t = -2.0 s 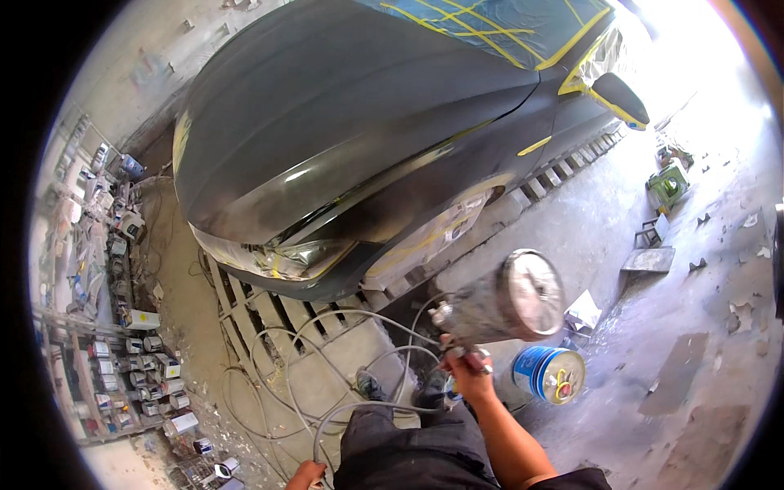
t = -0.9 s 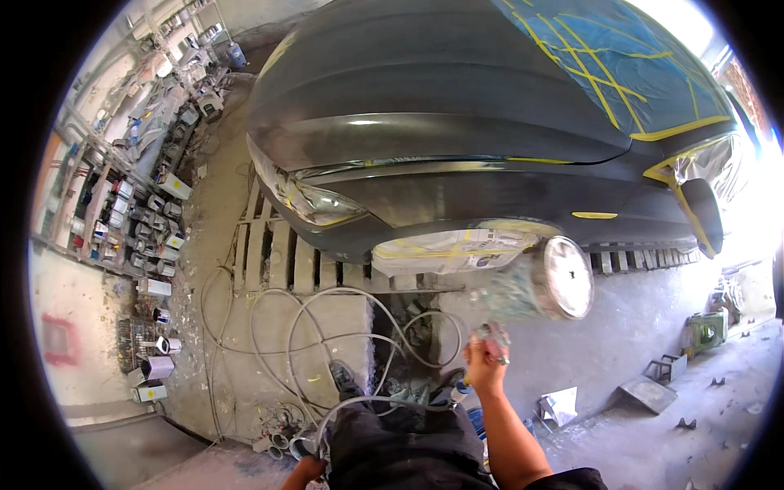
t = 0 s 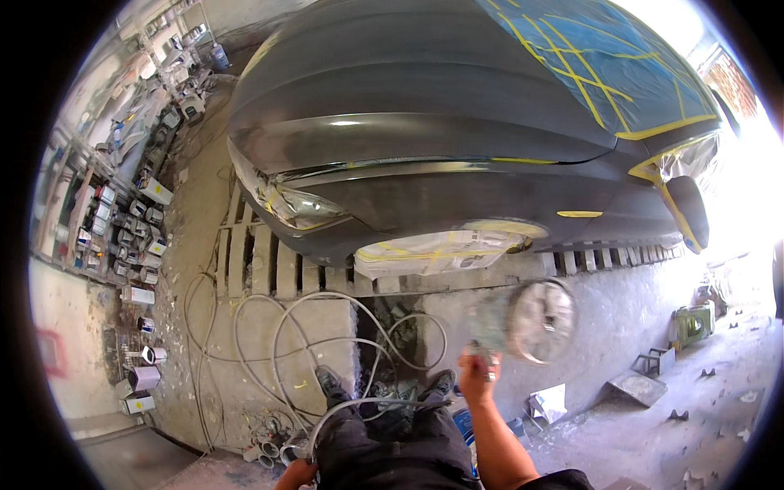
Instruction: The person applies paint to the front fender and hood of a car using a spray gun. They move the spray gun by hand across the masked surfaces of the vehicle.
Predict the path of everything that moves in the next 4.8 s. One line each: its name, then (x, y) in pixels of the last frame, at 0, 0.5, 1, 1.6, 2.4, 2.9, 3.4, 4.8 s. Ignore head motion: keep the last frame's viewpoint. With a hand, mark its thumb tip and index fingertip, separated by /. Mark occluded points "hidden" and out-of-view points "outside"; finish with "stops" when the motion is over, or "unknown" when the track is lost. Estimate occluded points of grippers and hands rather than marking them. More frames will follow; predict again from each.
metal spray gun with paint cup: (505, 328) (488, 329) (502, 318) (546, 321) (635, 207) (516, 138) (662, 190) (607, 309)
long grey air hose: (341, 405) (336, 404) (342, 402) (351, 392) (382, 381) (370, 386) (395, 373) (398, 386)
left hand: (316, 468)/(310, 471) (313, 469)/(307, 474) (314, 468)/(307, 468) (312, 462)/(300, 466) (341, 411)/(326, 414) (326, 411)/(314, 418) (355, 398)/(339, 402) (354, 433)/(341, 444)
right hand: (463, 353)/(464, 351) (451, 346)/(451, 346) (470, 337)/(471, 336) (512, 337)/(509, 343) (603, 277)/(599, 287) (524, 218)/(516, 230) (643, 238)/(635, 243) (572, 326)/(570, 326)

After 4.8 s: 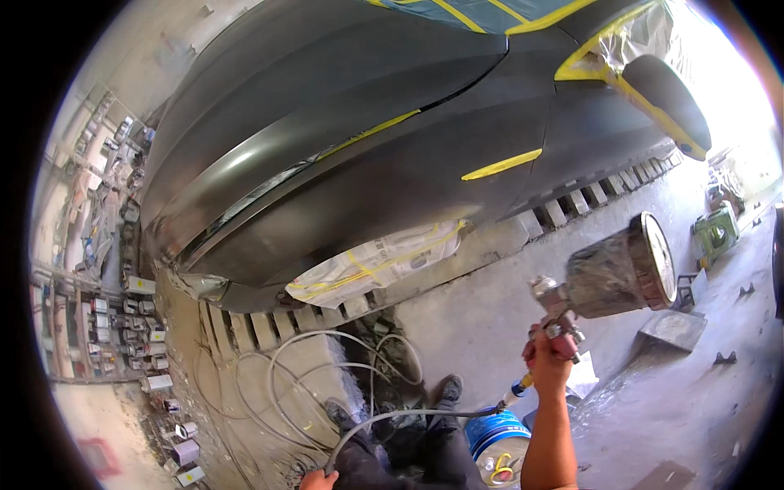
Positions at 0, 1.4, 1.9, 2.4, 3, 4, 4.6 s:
metal spray gun with paint cup: (586, 292) (496, 327) (460, 344) (379, 355) (512, 315) (590, 287) (506, 323)
long grey air hose: (374, 419) (344, 393) (347, 423) (345, 437) (371, 397) (395, 396) (402, 413)
left hand: (336, 475)/(328, 486) (317, 480)/outside (330, 475)/(321, 477) (331, 481)/(326, 481) (325, 477)/(321, 481) (340, 469)/(337, 480) (349, 469)/(347, 477)
right hand: (534, 332)/(533, 331) (451, 330)/(452, 326) (434, 343)/(434, 338) (365, 364)/(366, 355) (464, 329)/(465, 328) (543, 312)/(543, 316) (488, 363)/(487, 351)

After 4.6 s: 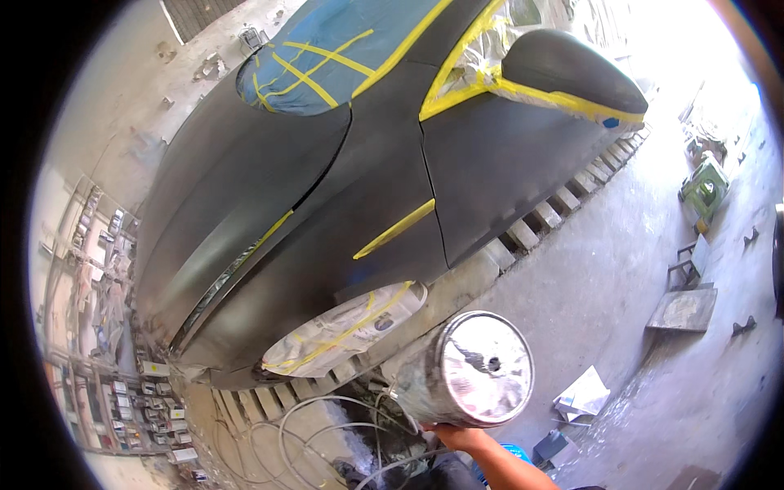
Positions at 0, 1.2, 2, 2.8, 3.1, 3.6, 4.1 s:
metal spray gun with paint cup: (443, 380) (544, 182) (399, 144) (479, 12) outside outside (154, 246)
long grey air hose: (398, 463) (385, 447) (408, 413) (454, 401) (463, 394) (447, 391) (407, 433)
left hand: outside outside (363, 451)/(359, 456) (408, 448)/(400, 455) (424, 441)/(413, 449) (413, 438)/(405, 442) (385, 483)/(384, 488)
right hand: (429, 420)/(427, 409) (508, 291)/(514, 301) (416, 263)/(425, 278) (540, 73)/(528, 86) (589, 24)/(592, 48) (529, 28)/(543, 59) (175, 323)/(178, 290)

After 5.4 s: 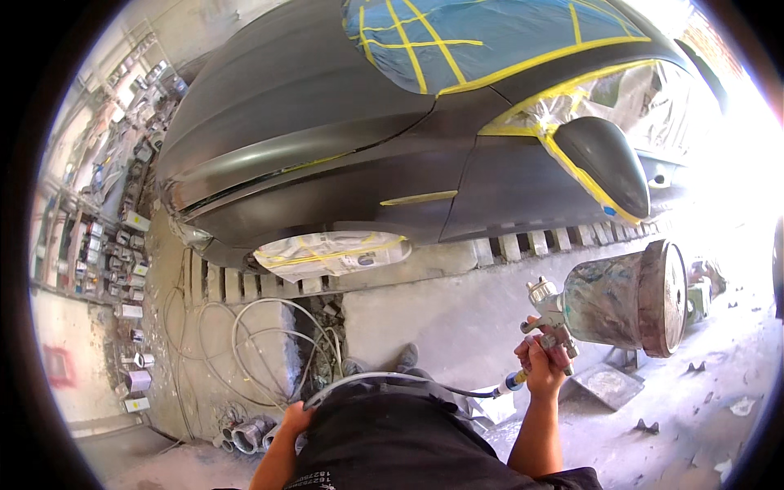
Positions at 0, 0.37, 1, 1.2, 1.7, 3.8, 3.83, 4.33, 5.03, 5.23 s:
metal spray gun with paint cup: (582, 309) (567, 311) (545, 220) (490, 153) (275, 41) outside outside outside outside outside
long grey air hose: (361, 376) (352, 375) (302, 364) (289, 361) (254, 353) (162, 255) (161, 252) (182, 238) (255, 233) (251, 219)
left hand: (316, 408)/(306, 410) (302, 412)/(293, 414) (263, 408)/(259, 409) (257, 406)/(251, 407) (226, 408)/(222, 409) (109, 264)/(106, 270) (109, 262)/(106, 268) (118, 252)/(120, 246) (129, 286)/(133, 284) (127, 278)/(130, 277)
right hand: (532, 341)/(534, 323) (519, 344)/(523, 324) (475, 300)/(474, 263) (439, 252)/(446, 205) (254, 90)/(292, 66) outside outside outside outside outside

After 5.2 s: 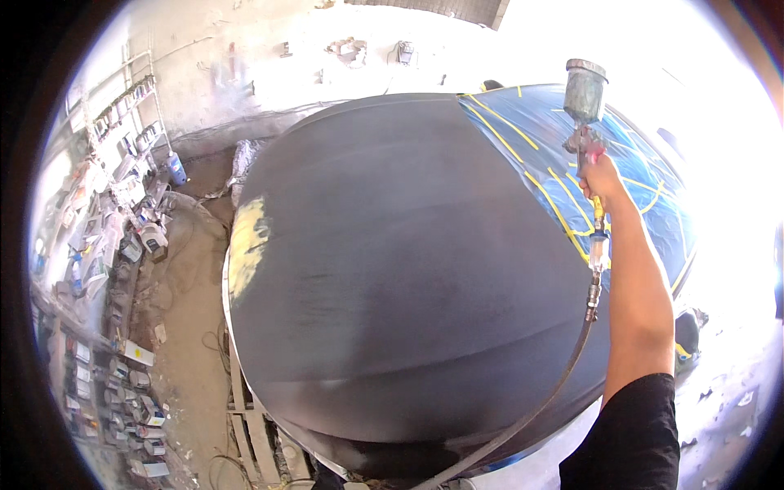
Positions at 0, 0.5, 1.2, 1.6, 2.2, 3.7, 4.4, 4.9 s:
metal spray gun with paint cup: (584, 129) (578, 121) (470, 95) (313, 101) (177, 175) (547, 113) (489, 111) (235, 161)
long grey air hose: (496, 443) (496, 424) (467, 435) (419, 440) (325, 449) (511, 406) (491, 437) (376, 470)
right hand: (582, 169)/(584, 167) (580, 162)/(577, 161) (478, 140)/(482, 137) (329, 146)/(336, 142) (191, 214)/(195, 210) (543, 147)/(547, 147) (492, 158)/(498, 150) (250, 208)/(266, 197)

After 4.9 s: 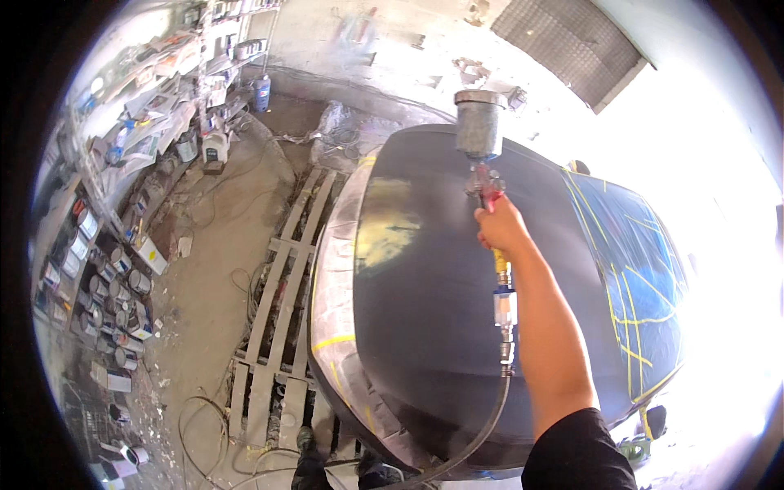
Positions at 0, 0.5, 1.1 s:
metal spray gun with paint cup: (480, 165) (357, 171) (577, 214)
long grey air hose: (459, 458) (377, 465) (478, 455)
right hand: (481, 213)/(489, 210) (355, 219)/(370, 213) (558, 245)/(562, 246)

